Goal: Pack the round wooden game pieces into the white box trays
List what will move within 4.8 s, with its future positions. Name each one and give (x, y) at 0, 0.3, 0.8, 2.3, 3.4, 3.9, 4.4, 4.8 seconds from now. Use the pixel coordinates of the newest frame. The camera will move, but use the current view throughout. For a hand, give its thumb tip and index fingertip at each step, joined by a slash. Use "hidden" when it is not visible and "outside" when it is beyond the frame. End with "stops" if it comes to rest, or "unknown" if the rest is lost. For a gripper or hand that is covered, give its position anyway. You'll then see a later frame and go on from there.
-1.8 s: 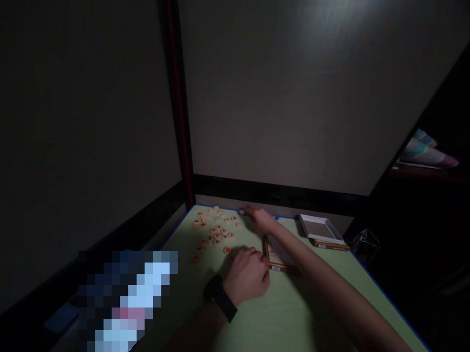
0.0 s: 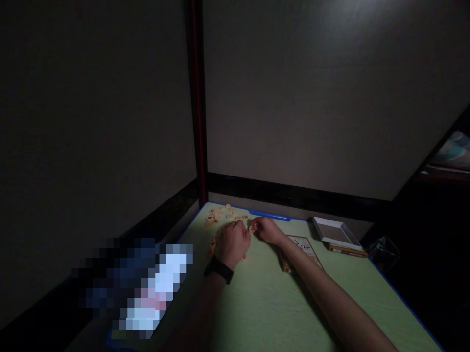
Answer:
round wooden game piece: (251, 230) (251, 231) (259, 236) hidden hidden hidden hidden hidden
round wooden game piece: hidden hidden hidden hidden (229, 207) (243, 227) hidden hidden
round wooden game piece: hidden hidden hidden hidden hidden hidden (224, 210) (228, 219)
left hand: (245, 231)/(246, 233) (246, 236)/(246, 234) (244, 236)/(246, 236) (267, 263)/(265, 261) (269, 266)/(267, 265) stops
right hand: (258, 231)/(250, 231) (255, 233)/(248, 233) (261, 233)/(258, 238) (240, 213)/(230, 214) (237, 216)/(233, 220) (244, 228)/(240, 230) (232, 219)/(227, 222) (235, 218)/(226, 222)

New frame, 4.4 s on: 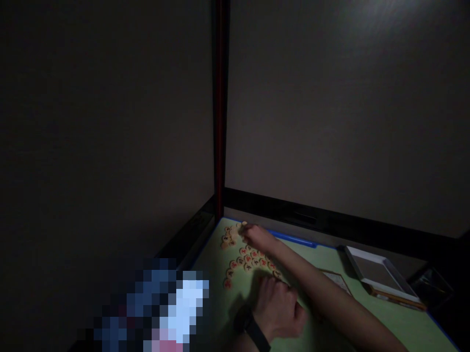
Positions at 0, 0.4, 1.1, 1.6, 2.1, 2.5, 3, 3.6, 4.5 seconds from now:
round wooden game piece: (241, 229) (245, 239) hidden hidden hidden hidden hidden hidden hidden
round wooden game piece: hidden hidden (239, 223) (243, 228) (271, 252) hidden hidden hidden hidden
round wooden game piece: hidden hidden hidden hidden hidden (246, 228) (246, 228) (256, 248) hidden
left hand: (297, 310)/(292, 305) (299, 313)/(293, 306) (299, 311)/(292, 304) (300, 311)/(292, 303) (298, 309)/(292, 302) (298, 309)/(291, 304) (298, 308)/(292, 303) (298, 308)/(292, 303) (225, 240)/(230, 239)
right hand: (249, 240)/(243, 242) (253, 238)/(242, 242) (243, 225)/(239, 227) (244, 229)/(241, 231) (273, 250)/(271, 253) (255, 238)/(250, 239) (255, 236)/(249, 239) (258, 248)/(252, 249) (236, 237)/(229, 238)

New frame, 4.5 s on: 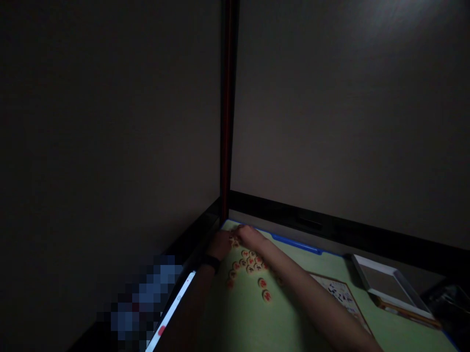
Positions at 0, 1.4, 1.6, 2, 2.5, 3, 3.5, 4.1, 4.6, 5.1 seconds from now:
round wooden game piece: hidden hidden hidden hidden hidden hidden hidden (238, 225) (250, 229) (276, 244)
left hand: (229, 241)/(233, 241) (230, 251)/(229, 251) (231, 251)/(232, 252) (226, 248)/(232, 249) (228, 254)/(231, 255) (229, 241)/(234, 241) (236, 238)/(237, 240) (235, 244)/(237, 243) (239, 238)/(245, 234) (238, 241)/(241, 237)
right hand: (239, 238)/(233, 239) (246, 248)/(236, 248) (246, 246)/(239, 247) (246, 241)/(244, 241) (246, 241)/(246, 242) (245, 236)/(240, 237) (252, 235)/(245, 239) (243, 233)/(236, 233) (251, 235)/(246, 229) (278, 250)/(274, 247)

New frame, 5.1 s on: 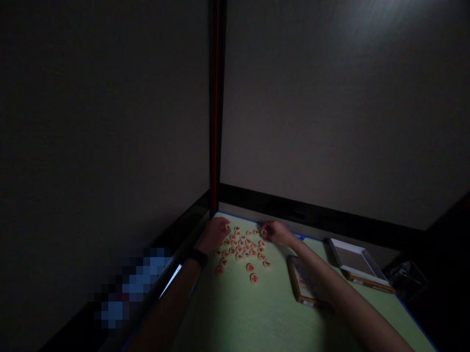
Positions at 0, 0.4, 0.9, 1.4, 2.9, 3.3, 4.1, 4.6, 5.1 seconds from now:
closed printed game box: (310, 282) (310, 282) (310, 282) (314, 285) (301, 253) stops
white box tray: (357, 261) (357, 261) (357, 261) (357, 261) (298, 308) (290, 320) stops
round wooden game piece: (227, 229) (238, 270) (238, 276) (238, 276) hidden hidden hidden hidden hidden
left hand: (227, 232)/(231, 227) (235, 274)/(241, 270) (238, 281)/(237, 280) (300, 309)/(304, 298) (241, 245)/(244, 257) (269, 288)/(267, 288) (271, 293)/(269, 293) (266, 298)/(267, 296) (274, 310)/(271, 305)
right hand: (266, 238)/(262, 236) (263, 241)/(261, 241) (281, 243)/(278, 244) (302, 247)/(296, 244) (281, 342)/(273, 341) (279, 254)/(271, 256) (266, 248)/(260, 250) (256, 236)/(249, 235) (260, 230)/(251, 229)

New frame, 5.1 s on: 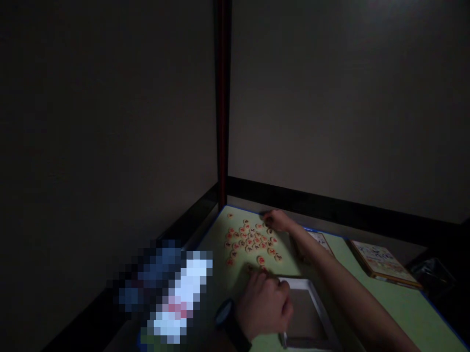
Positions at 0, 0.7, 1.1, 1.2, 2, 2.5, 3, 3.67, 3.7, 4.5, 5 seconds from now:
round wooden game piece: hidden hidden hidden hidden hidden hidden hidden hidden hidden (294, 258) (310, 298)
round wooden game piece: hidden hidden hidden hidden hidden hidden hidden hidden hidden (272, 262) (283, 274)
left hand: (287, 302)/(283, 297) (295, 324)/(292, 315) (284, 301)/(283, 293) (275, 287)/(275, 277) (248, 266)/(253, 258) (261, 276)/(267, 269) (261, 278)/(270, 266) (264, 270)/(265, 266) (264, 269)/(264, 264) (269, 269)/(274, 262) (290, 280)/(285, 277)
right hand: (269, 223)/(261, 222) (278, 257)/(270, 260) (274, 267)/(270, 273) (273, 266)/(269, 272) (257, 239)/(250, 242) (264, 243)/(256, 246) (292, 253)/(284, 255) (277, 244)/(273, 250) (276, 245)/(273, 250) (294, 264)/(290, 262) (306, 304)/(305, 296)

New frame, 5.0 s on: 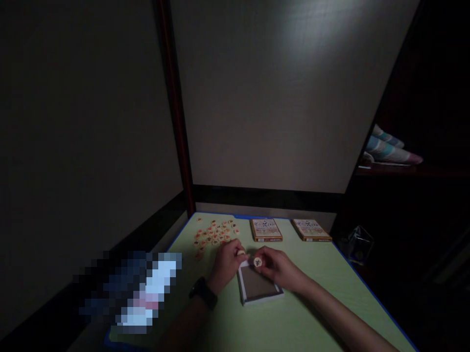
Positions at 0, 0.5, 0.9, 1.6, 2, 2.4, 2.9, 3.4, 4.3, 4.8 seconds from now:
round wooden game piece: (258, 262) (267, 253) (252, 253) (243, 266) (243, 269) (243, 267) (243, 268) (243, 268) hidden hidden
round wooden game piece: (241, 253) (248, 245) hidden hidden hidden hidden hidden hidden hidden hidden
round wooden game piece: hidden hidden hidden hidden hidden hidden (255, 254) (257, 258) (245, 265) (246, 265)
left hand: (246, 257)/(243, 255) (254, 250)/(250, 244) (255, 259)/(252, 251) (236, 265)/(240, 264) (238, 264)/(242, 266) (238, 266)/(243, 267) (241, 266)/(244, 266) (238, 258)/(241, 259) (239, 266)/(243, 266) (243, 270)/(239, 268)
right hand: (256, 269)/(256, 264) (259, 256)/(263, 252) (256, 261)/(253, 248) (246, 271)/(244, 272) (246, 271)/(243, 272) (249, 268)/(243, 268) (255, 264)/(251, 261) (251, 262)/(253, 263) (247, 266)/(240, 267) (250, 267)/(246, 266)

